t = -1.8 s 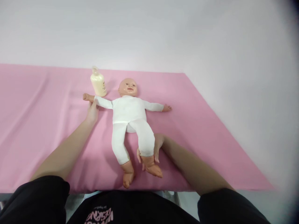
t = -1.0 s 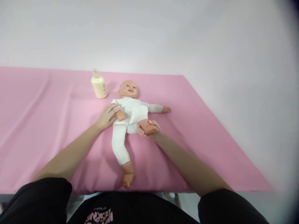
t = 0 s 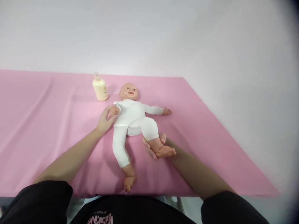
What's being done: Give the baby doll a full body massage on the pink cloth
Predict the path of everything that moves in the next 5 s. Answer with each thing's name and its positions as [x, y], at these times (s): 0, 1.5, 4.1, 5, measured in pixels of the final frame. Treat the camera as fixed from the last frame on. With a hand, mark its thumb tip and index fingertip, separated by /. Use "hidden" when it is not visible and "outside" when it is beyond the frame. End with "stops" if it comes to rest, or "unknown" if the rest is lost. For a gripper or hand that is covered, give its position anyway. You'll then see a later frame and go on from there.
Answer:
left hand: [116, 114]/[115, 105] [118, 116]/[118, 108] [116, 116]/[118, 108] [94, 102]/[95, 101]

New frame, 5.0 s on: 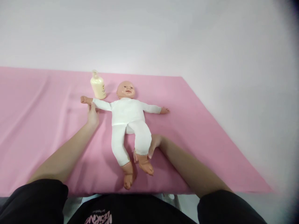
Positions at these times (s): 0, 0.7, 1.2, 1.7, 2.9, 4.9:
left hand: [93, 101]/[93, 99] [118, 117]/[122, 111] [92, 101]/[93, 100] [117, 116]/[117, 108] [113, 113]/[112, 104] [100, 102]/[97, 99]
right hand: [155, 162]/[140, 161] [145, 122]/[139, 132] [149, 160]/[137, 161] [151, 126]/[140, 135] [158, 134]/[145, 141] [156, 137]/[142, 147]

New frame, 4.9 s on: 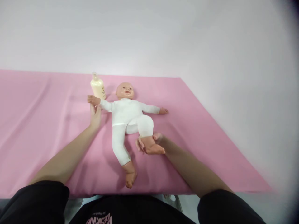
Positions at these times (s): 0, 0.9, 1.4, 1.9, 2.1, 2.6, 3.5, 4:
left hand: [100, 104]/[97, 100] [119, 119]/[122, 113] [96, 102]/[95, 101] [109, 110]/[107, 103] [117, 118]/[122, 112] [102, 106]/[101, 101] [116, 117]/[120, 112] [91, 102]/[92, 101]
right hand: [155, 137]/[141, 148] [148, 115]/[143, 126] [151, 148]/[139, 153] unknown

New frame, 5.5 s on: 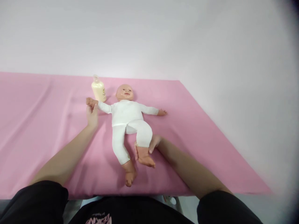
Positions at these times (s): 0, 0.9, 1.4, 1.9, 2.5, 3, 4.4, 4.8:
left hand: [96, 104]/[95, 101] [95, 103]/[93, 101] [108, 110]/[105, 104] [115, 116]/[116, 109] [98, 105]/[94, 102] [118, 120]/[123, 116] [112, 113]/[112, 105] [89, 103]/[89, 101]
right hand: [152, 155]/[137, 155] [151, 157]/[136, 158] [150, 133]/[139, 137] [143, 124]/[136, 129] [152, 150]/[135, 149] [144, 121]/[137, 127] unknown

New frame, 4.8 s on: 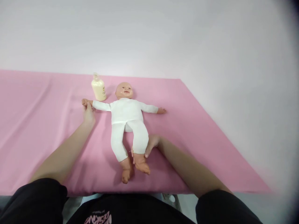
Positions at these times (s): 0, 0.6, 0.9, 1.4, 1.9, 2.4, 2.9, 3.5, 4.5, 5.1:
left hand: [89, 101]/[89, 99] [118, 119]/[123, 115] [107, 107]/[106, 101] [98, 103]/[97, 99] [117, 118]/[122, 114] [93, 102]/[93, 99] [118, 120]/[123, 116] [89, 102]/[94, 102] [116, 139]/[120, 145] [117, 161]/[118, 158]
right hand: [149, 159]/[135, 159] [142, 119]/[136, 125] [148, 140]/[133, 143] [153, 147]/[139, 146] [148, 119]/[139, 124] [155, 162]/[139, 157] [144, 116]/[138, 123] [141, 145]/[134, 143] [157, 105]/[151, 105] [155, 105]/[152, 103]

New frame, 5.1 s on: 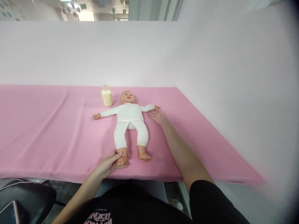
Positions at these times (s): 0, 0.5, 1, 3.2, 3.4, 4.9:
left hand: [123, 152]/[124, 151] [114, 140]/[116, 142] [122, 116]/[125, 119] [116, 158]/[121, 157] [112, 154]/[118, 155] [110, 128]/[118, 136]
right hand: [155, 109]/[153, 108] [153, 107]/[159, 102] [137, 117]/[135, 112] [159, 108]/[161, 105] [157, 108]/[159, 104] [152, 109]/[155, 102]

